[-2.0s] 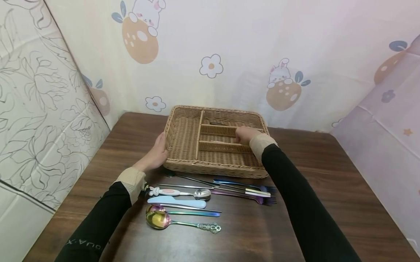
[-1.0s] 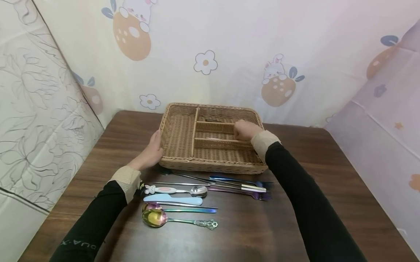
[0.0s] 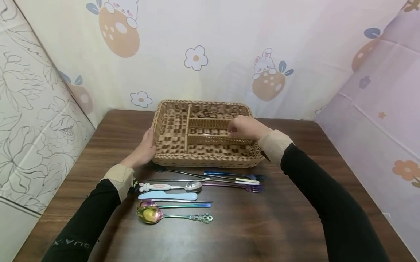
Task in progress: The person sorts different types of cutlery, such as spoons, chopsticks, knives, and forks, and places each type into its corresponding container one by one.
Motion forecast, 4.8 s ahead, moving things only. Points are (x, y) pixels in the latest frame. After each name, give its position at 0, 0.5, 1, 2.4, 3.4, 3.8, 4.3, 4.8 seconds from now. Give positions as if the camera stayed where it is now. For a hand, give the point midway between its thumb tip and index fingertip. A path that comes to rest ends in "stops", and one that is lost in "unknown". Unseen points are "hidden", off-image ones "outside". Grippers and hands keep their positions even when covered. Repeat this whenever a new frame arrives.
purple metal fork: (233, 187) (233, 187) (233, 187) (223, 186) (229, 184) (232, 178) (232, 165) (233, 153)
right hand: (235, 135) (232, 149) (229, 169) (233, 189) (237, 187) (239, 181) (239, 169) (240, 155)

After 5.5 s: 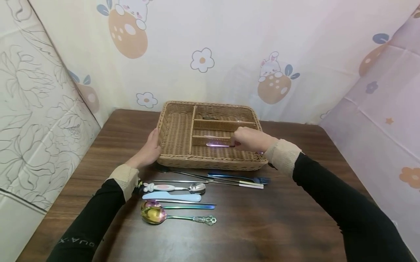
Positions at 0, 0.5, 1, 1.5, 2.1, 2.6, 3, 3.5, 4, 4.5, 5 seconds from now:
purple metal fork: (236, 146) (230, 148) (229, 151) (227, 154) (226, 155) (225, 155) (231, 157) stops
right hand: (240, 151) (236, 152) (236, 153) (233, 159) (232, 159) (232, 158) (232, 155) (235, 155) (239, 162) (242, 175) (243, 184)

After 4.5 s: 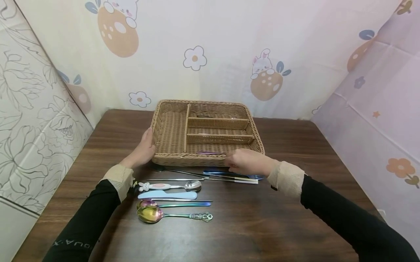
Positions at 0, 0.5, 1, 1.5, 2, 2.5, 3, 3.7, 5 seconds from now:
metal chopstick with white handle: (230, 180) (230, 180) (230, 181) (230, 181) (231, 181) (232, 173) (233, 162) (234, 145) (230, 127)
right hand: (237, 171) (238, 180) (241, 182) (241, 183) (244, 181) (245, 174) (248, 162) (249, 145) (243, 128)

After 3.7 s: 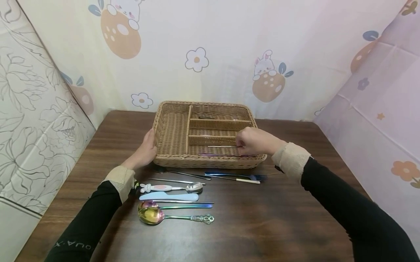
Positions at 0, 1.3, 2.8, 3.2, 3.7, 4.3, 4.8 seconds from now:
metal chopstick with white handle: (236, 147) (232, 128) (222, 133) (222, 136) stops
right hand: (251, 147) (245, 129) (232, 132) stops

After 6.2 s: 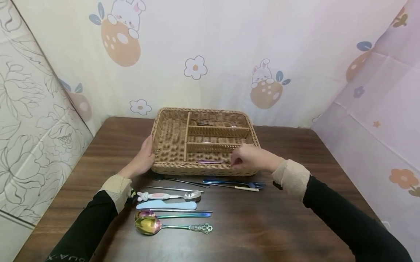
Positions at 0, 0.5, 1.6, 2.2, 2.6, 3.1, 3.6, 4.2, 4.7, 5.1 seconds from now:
metal chopstick with white handle: (232, 187) (232, 187) (232, 187) (234, 186) (234, 179) (236, 163) (235, 147) (232, 138) (229, 134) (227, 135)
right hand: (239, 169) (240, 184) (244, 189) (248, 188) (249, 181) (253, 165) (251, 150) (247, 138) (242, 133) (238, 135)

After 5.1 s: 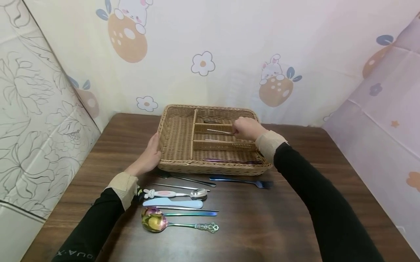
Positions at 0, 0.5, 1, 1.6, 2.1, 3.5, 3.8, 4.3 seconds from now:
metal chopstick with white handle: (234, 134) (233, 137) (232, 142) (229, 143) hidden hidden hidden hidden
right hand: (246, 133) (244, 136) (244, 137) (241, 136) (240, 135) (247, 139) (246, 146) (251, 157)

